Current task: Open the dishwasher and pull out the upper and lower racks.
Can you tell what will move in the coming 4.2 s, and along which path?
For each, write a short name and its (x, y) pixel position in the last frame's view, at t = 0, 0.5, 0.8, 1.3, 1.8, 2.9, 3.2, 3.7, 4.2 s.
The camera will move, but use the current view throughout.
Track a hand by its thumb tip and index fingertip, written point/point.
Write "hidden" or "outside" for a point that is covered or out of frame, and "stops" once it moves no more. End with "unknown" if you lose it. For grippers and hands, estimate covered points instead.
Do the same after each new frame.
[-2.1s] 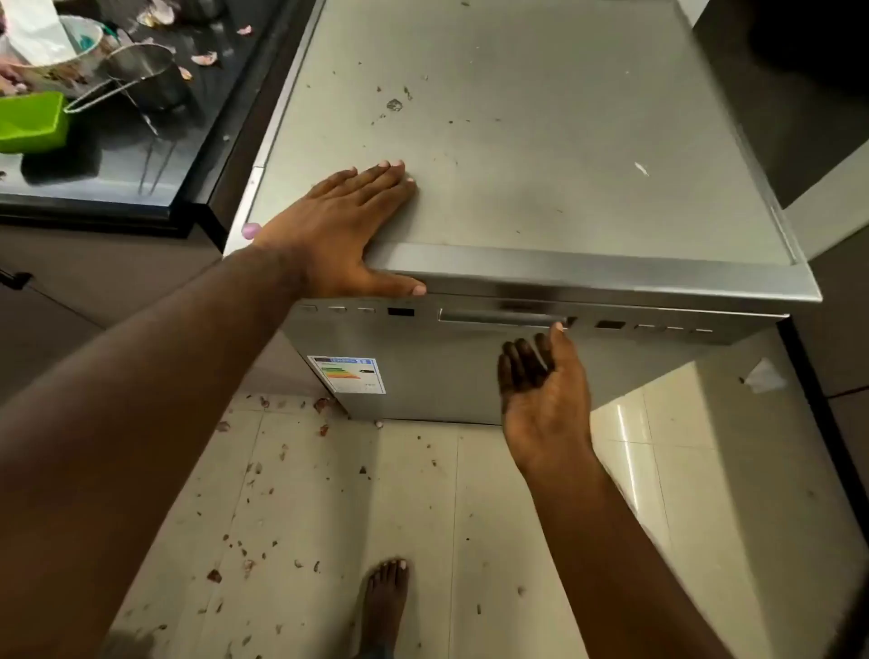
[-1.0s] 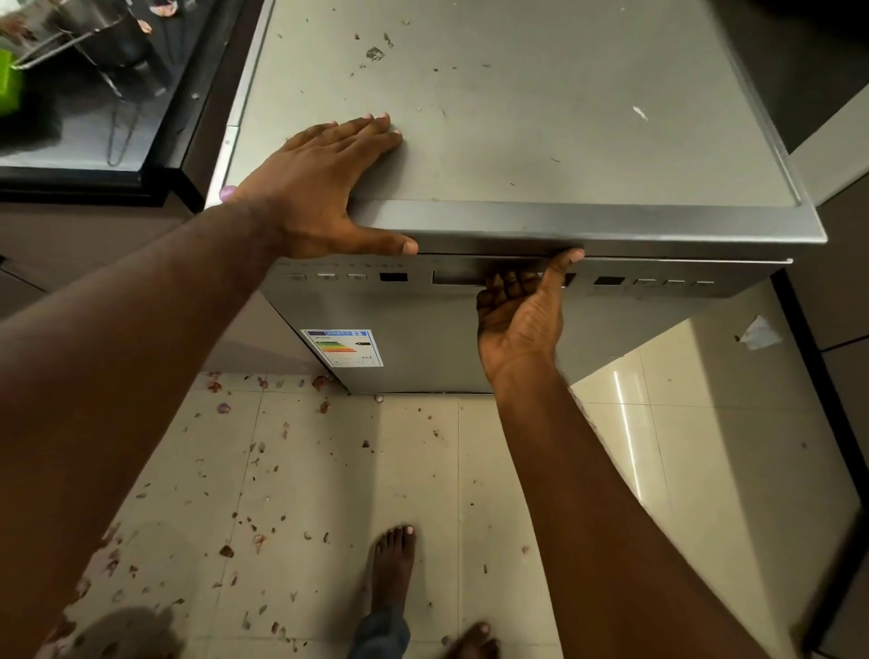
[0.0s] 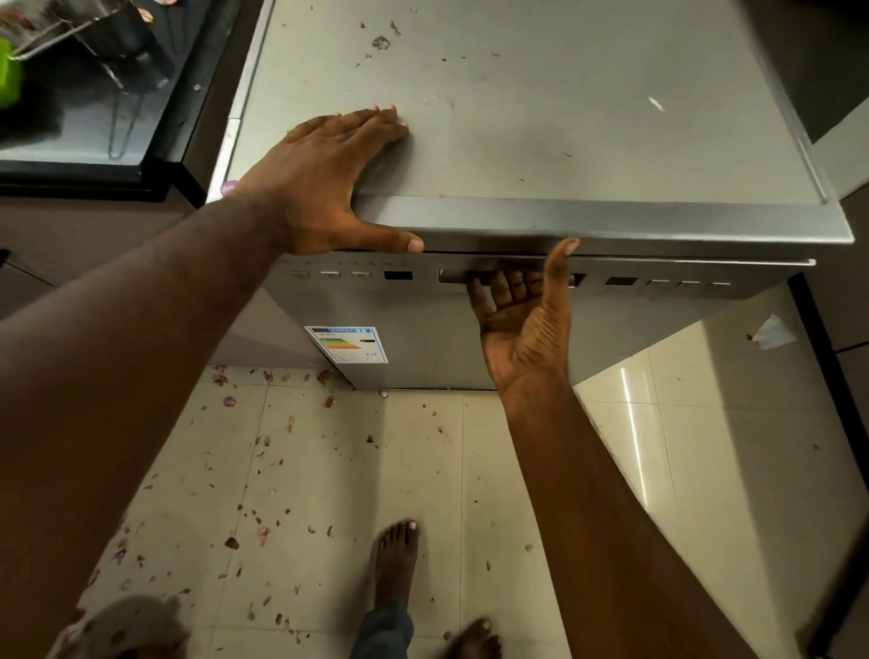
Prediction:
silver dishwasher door: (470, 329) (500, 390) (501, 450) (496, 464) (478, 506) (465, 499) stops
left hand: (419, 243)/(401, 118) (421, 242)/(401, 120) (427, 246)/(397, 162) (504, 495)/(461, 479) (472, 635)/(456, 579) outside/(435, 647) outside/(434, 643) (415, 620)/(428, 579) (419, 589)/(423, 565)
right hand: (547, 234)/(516, 244) (529, 426)/(529, 408) (529, 538)/(547, 523) (531, 472)/(547, 453) (491, 613)/(501, 586) outside/(469, 645) outside/(467, 635) (490, 558)/(492, 517) (474, 369)/(471, 320)

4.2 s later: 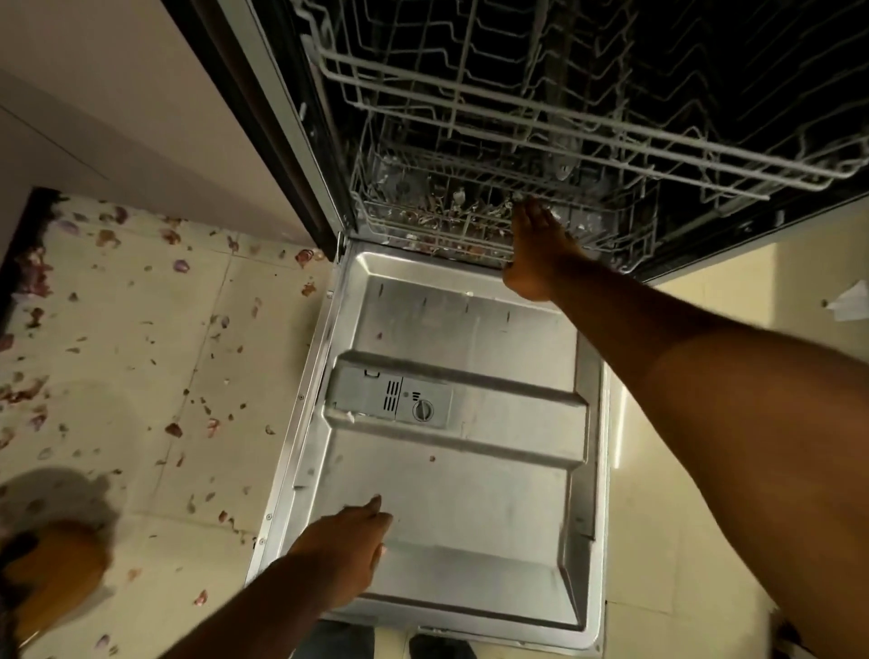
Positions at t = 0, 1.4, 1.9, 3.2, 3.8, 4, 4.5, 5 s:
lower wire dishwasher rack: (496, 204) (473, 361) (473, 374) (496, 433) stops
upper wire dishwasher rack: (577, 75) (577, 75) (577, 75) (549, 134) (548, 190) (532, 244) (516, 326) (522, 356)
left hand: (385, 539)/(394, 507) (431, 528)/(451, 485) (432, 544)/(452, 494) (524, 351)/(506, 237) (493, 413)/(470, 390) (456, 476)/(449, 463) outside/(433, 612) outside/(431, 618)
right hand: (510, 270)/(521, 196) (457, 565)/(468, 489) (459, 562)/(462, 501) (550, 361)/(579, 300) (557, 444)/(576, 399) (543, 503)/(556, 476) outside/(532, 640) outside/(512, 639)

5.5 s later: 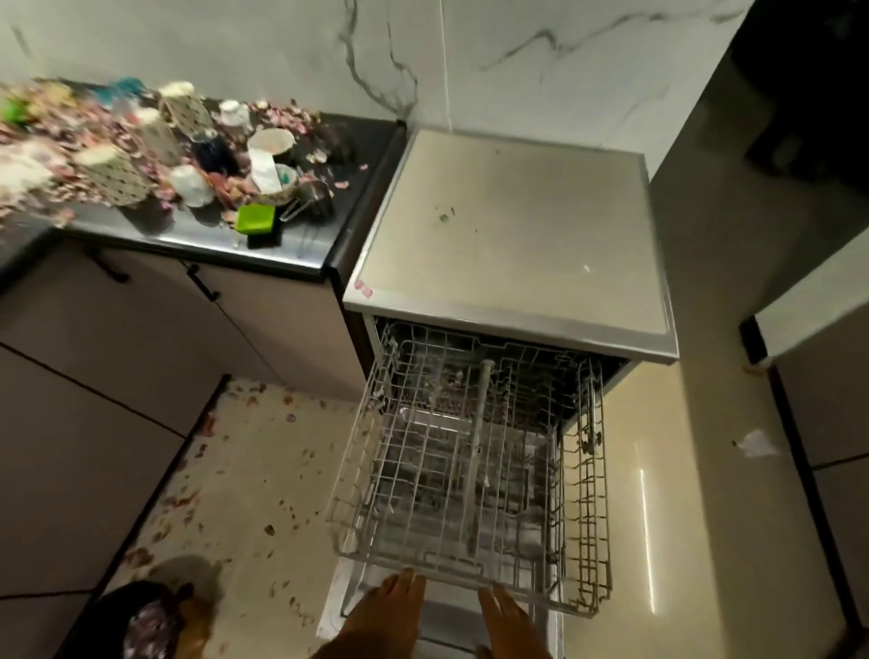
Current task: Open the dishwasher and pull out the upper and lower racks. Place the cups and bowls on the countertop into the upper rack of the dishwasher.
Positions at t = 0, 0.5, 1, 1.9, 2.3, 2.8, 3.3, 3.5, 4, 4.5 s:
small steel measuring cup: (315, 198) (315, 198) (315, 198) (315, 198) (315, 198) (315, 198) (311, 192) (311, 188) (291, 160) (318, 155)
larger steel measuring cup: (333, 143) (333, 143) (333, 143) (333, 143) (333, 143) (333, 143) (334, 137) (345, 146) (290, 95) (321, 109)
left hand: (415, 612)/(424, 561) (402, 569)/(394, 505) (294, 574)/(292, 506) (135, 497)/(150, 446) (185, 343)/(205, 322) (243, 210)/(250, 203) (317, 146)/(324, 149) (332, 158)/(338, 155) (274, 106)/(260, 103) (287, 117)/(274, 115)
right hand: (469, 634)/(479, 571) (440, 568)/(442, 505) (303, 572)/(312, 503) (158, 475)/(196, 416) (204, 316)/(239, 289) (278, 223)/(274, 225) (293, 211)/(284, 210) (305, 206)/(293, 203) (298, 196)/(297, 169) (325, 183)/(315, 172)

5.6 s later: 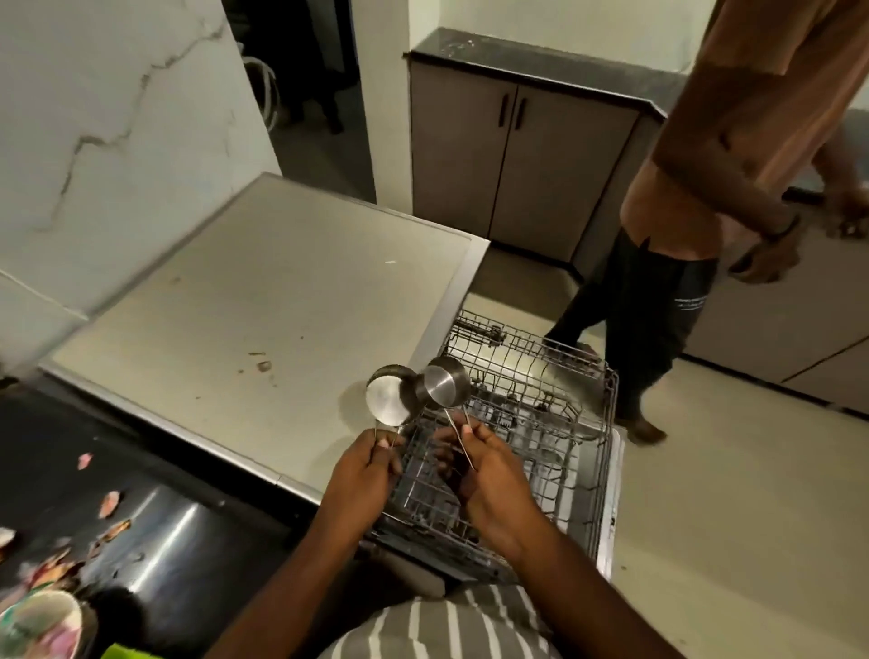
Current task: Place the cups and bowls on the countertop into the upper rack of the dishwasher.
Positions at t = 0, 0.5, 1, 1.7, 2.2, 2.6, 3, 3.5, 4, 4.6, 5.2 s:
small steel measuring cup: (445, 382) (532, 401) (552, 388) (543, 380) stops
larger steel measuring cup: (394, 395) (442, 411) (427, 417) (439, 394) (499, 382) (511, 368) stops
white floral bowl: (41, 632) (41, 632) (41, 632) (41, 632) (41, 632) (41, 632) (41, 632) (41, 632) (41, 632) outside outside
left hand: (380, 439)/(398, 457) (434, 432)/(452, 443) (419, 436)/(435, 444) (448, 412)/(459, 414) (469, 442)/(477, 442) (455, 457)/(464, 460) (448, 452)/(459, 452) (396, 458)/(409, 458) (155, 581)/(162, 563) outside outside
right hand: (459, 430)/(444, 418) (539, 419)/(528, 414) (549, 394)/(542, 396) (462, 400)/(443, 426) (500, 389)/(492, 394) (513, 371)/(508, 374) (503, 382)/(496, 384) (458, 386)/(458, 372) (285, 455)/(264, 451) (195, 520)/(167, 522) (62, 629)/(35, 571)

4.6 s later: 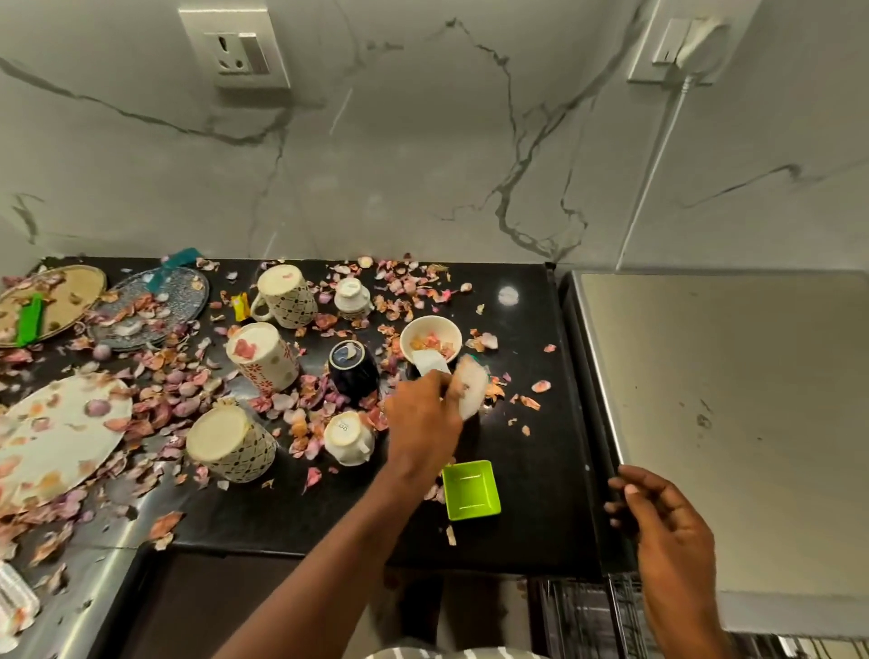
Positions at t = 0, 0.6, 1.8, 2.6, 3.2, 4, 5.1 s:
white floral bowl: (466, 387) (496, 402) (532, 453) (647, 479) outside outside outside
dark patterned bowl with white interior: (430, 341) (430, 341) (419, 302) (582, 384) (787, 578) outside outside
left hand: (455, 383)/(454, 385) (469, 386)/(481, 393) (396, 323)/(400, 312) (576, 408)/(576, 410) (767, 621)/(770, 603) outside outside
right hand: (631, 491)/(622, 471) (554, 460)/(567, 414) (526, 487)/(534, 458) (645, 509)/(662, 487) outside outside outside

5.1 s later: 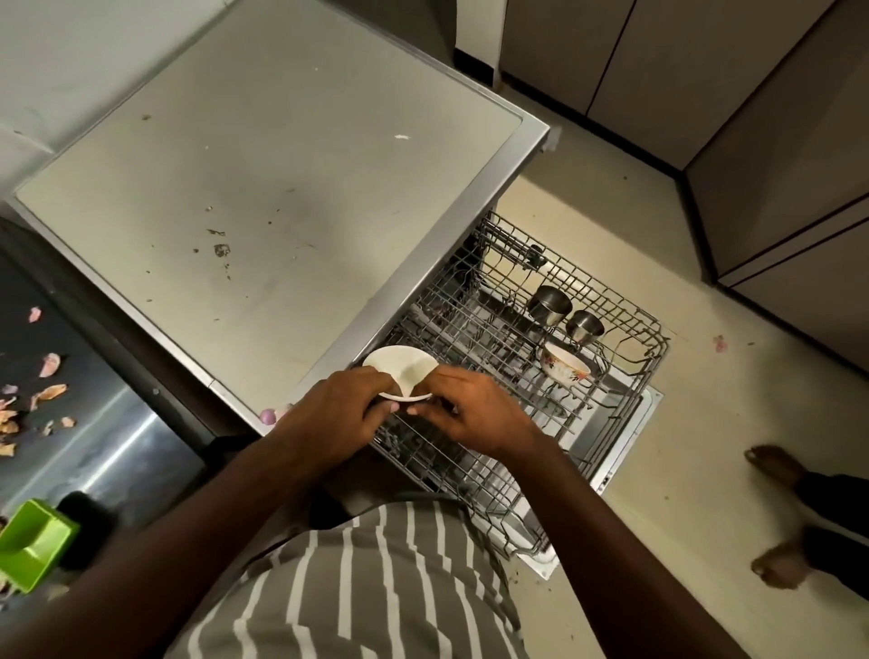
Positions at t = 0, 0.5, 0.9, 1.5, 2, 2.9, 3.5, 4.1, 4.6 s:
dark patterned bowl with white interior: (401, 374) (485, 342) (507, 331) (504, 331) (497, 336) (497, 336) (497, 336) hidden hidden
small green square bowl: (33, 545) (33, 545) (33, 545) (33, 545) (33, 545) (23, 506) (297, 395) (464, 332) (476, 295)
left hand: (394, 407)/(397, 393) (374, 396)/(377, 373) (355, 421)/(335, 342) (349, 426)/(332, 344) (274, 455)/(264, 389) (28, 538)/(34, 526) (254, 402)/(255, 347) (368, 371)/(375, 320) (374, 367)/(378, 314)
right hand: (416, 403)/(418, 388) (491, 361)/(491, 347) (502, 354)/(508, 331) (502, 344)/(503, 325) (312, 365)/(299, 352) (37, 523)/outside (319, 411)/(314, 388) (471, 342)/(465, 338) (473, 322)/(472, 327)

